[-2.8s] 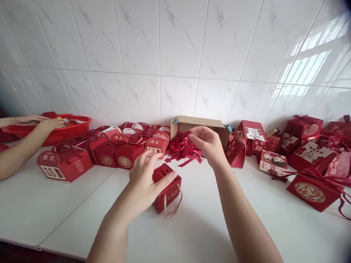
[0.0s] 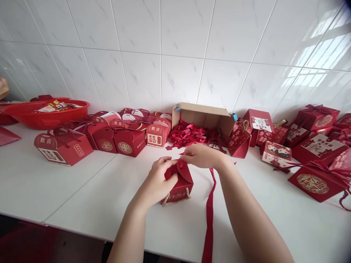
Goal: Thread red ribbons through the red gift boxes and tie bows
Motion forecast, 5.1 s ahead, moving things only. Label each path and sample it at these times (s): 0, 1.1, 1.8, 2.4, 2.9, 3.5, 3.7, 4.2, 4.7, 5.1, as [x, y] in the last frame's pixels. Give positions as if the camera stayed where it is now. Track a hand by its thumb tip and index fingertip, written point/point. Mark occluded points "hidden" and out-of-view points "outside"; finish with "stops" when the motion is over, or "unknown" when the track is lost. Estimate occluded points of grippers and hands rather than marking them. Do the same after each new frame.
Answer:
red gift box with gold rope handles: [178, 183] [178, 182] [177, 188] [182, 190] [183, 184] [183, 184] [183, 184] [182, 180] stops
red satin ribbon: [210, 205] [223, 148] [201, 185] [199, 194] [175, 167] [176, 167] [176, 167] [179, 162] [178, 163] [180, 160]
left hand: [177, 171]/[180, 162] [173, 178]/[169, 170] [162, 164]/[163, 159] [165, 166]/[165, 173] [124, 153]/[111, 141] [150, 165]/[146, 167] [153, 181]/[150, 190] [163, 171]/[161, 169] [148, 150]/[143, 155] [130, 146]/[127, 160]
right hand: [182, 159]/[195, 161] [302, 99]/[292, 102] [171, 164]/[172, 173] [166, 167]/[166, 172] [202, 164]/[192, 159] [198, 167]/[195, 164] [206, 183]/[201, 182] [201, 158]/[197, 143] [214, 134]/[214, 132] [223, 131]/[227, 138]

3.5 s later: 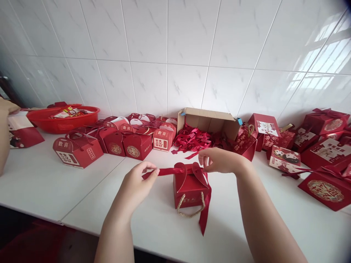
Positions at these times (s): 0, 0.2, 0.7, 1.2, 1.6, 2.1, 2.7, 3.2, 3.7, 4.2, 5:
red gift box with gold rope handles: [190, 187] [190, 187] [190, 183] [192, 184] [191, 184] [186, 179] [184, 179] [202, 174] [227, 181] [211, 184] [225, 178]
red satin ribbon: [184, 170] [185, 170] [187, 166] [187, 166] [189, 163] [184, 160] [181, 161] [194, 151] [213, 153] [203, 157] [233, 127]
left hand: [159, 168]/[155, 170] [163, 183]/[160, 192] [171, 174]/[169, 172] [159, 153]/[154, 158] [142, 150]/[139, 163] [138, 154]/[139, 161] [127, 157]/[128, 161] [173, 110]/[169, 118] [207, 107]/[200, 110] [205, 105]/[200, 105] [239, 128]/[232, 118]
right hand: [206, 171]/[202, 168] [214, 187]/[208, 186] [208, 162]/[203, 147] [221, 139]/[220, 136] [230, 136]/[233, 142] [227, 136]/[224, 139] [224, 139]/[224, 147] [248, 127]/[258, 127] [258, 119]/[259, 122] [261, 120]/[261, 130] [241, 129]/[239, 129]

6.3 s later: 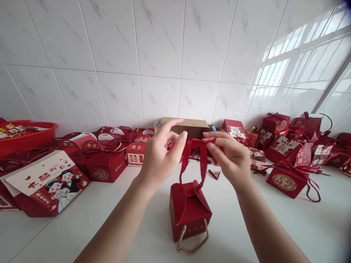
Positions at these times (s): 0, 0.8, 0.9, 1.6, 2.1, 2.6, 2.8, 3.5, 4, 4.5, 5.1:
red gift box with gold rope handles: [190, 212] [188, 217] [189, 219] [189, 222] [188, 229] [188, 244] [187, 251] [192, 261] [193, 260] outside outside
red satin ribbon: [195, 148] [187, 199] [188, 200] [188, 200] [188, 209] [187, 222] [189, 228] [196, 219] [189, 218] [197, 220] [194, 218]
left hand: [186, 136]/[185, 125] [176, 201]/[168, 196] [179, 201]/[170, 197] [180, 203]/[171, 210] [177, 204]/[160, 217] [174, 216]/[159, 223] [171, 217]/[167, 207] [191, 218]/[187, 194] [178, 215]/[167, 229] [222, 201]/[214, 172] [190, 221]/[188, 224]
right hand: [211, 145]/[207, 146] [205, 204]/[201, 184] [199, 211]/[196, 187] [198, 204]/[194, 194] [204, 204]/[213, 223] [212, 231]/[215, 238] [221, 235]/[223, 244] [202, 230]/[195, 221] [195, 216]/[193, 222] [193, 225]/[190, 232] [196, 218]/[194, 229]

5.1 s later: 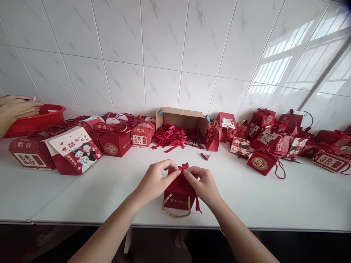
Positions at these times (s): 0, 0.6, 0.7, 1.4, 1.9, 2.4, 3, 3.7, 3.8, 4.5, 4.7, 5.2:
red gift box with gold rope handles: [179, 193] [179, 194] [180, 193] [178, 196] [178, 197] [177, 199] [177, 201] [176, 197] [176, 197] [176, 200] stops
red satin ribbon: [183, 170] [182, 171] [182, 170] [182, 171] [180, 173] [181, 178] [181, 181] [179, 184] [180, 184] [182, 189] [181, 189] [183, 186]
left hand: [180, 170]/[179, 174] [178, 174]/[178, 178] [178, 173]/[178, 177] [179, 174]/[181, 174] [176, 174]/[179, 176] [174, 177]/[176, 181] [172, 178]/[177, 182] [170, 174]/[176, 171] [173, 175]/[176, 174] [177, 181]/[174, 185] [177, 172]/[174, 179] [182, 177]/[179, 179]
right hand: [184, 170]/[182, 178] [183, 178]/[179, 175] [184, 176]/[181, 176] [184, 171]/[180, 176] [183, 174]/[177, 175] [187, 177]/[185, 178] [182, 170]/[182, 169] [189, 181]/[174, 185] [190, 181]/[173, 186] [190, 184]/[174, 190] [190, 184]/[173, 190] [189, 180]/[191, 180]

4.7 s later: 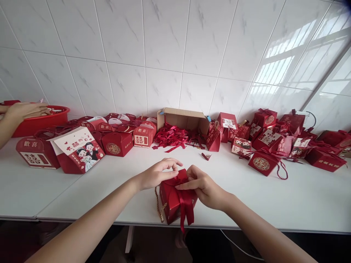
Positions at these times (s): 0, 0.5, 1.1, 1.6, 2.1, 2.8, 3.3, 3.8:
red gift box with gold rope handles: [177, 199] [175, 200] [177, 202] [179, 207] [177, 208] [176, 204] [236, 172] [247, 157]
red satin ribbon: [182, 188] [184, 185] [186, 187] [187, 191] [183, 193] [182, 193] [237, 162] [248, 149]
left hand: [178, 172]/[175, 178] [183, 176]/[180, 178] [180, 181]/[165, 180] [186, 187]/[179, 189] [186, 190]/[168, 190] [173, 192]/[168, 178] [73, 161]/[59, 157] [126, 143]/[109, 134]
right hand: [190, 183]/[174, 189] [190, 179]/[192, 180] [195, 173]/[198, 171] [189, 180]/[187, 184] [189, 177]/[190, 184] [193, 233]/[188, 176] [229, 186]/[253, 170] [226, 191]/[235, 180]

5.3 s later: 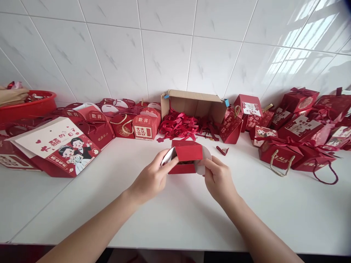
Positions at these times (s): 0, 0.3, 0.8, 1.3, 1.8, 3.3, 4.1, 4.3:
red gift box with round gold emblem: [185, 158] [182, 157] [181, 159] [181, 169] [180, 175] [219, 132] stops
red gift box with double-happiness label: [145, 126] [145, 126] [145, 126] [145, 126] [145, 126] [147, 124] [167, 194] [169, 197]
left hand: [164, 167]/[182, 159] [165, 166]/[176, 149] [168, 170]/[171, 149] [158, 166]/[169, 159] [162, 180]/[162, 167] [157, 124]/[147, 115] [156, 206]/[157, 181] [155, 191]/[152, 185]
right hand: [209, 166]/[195, 166] [201, 166]/[196, 149] [197, 171]/[192, 152] [204, 172]/[196, 156] [201, 167]/[197, 155] [181, 178]/[182, 154] [210, 205]/[204, 199] [197, 190]/[203, 205]

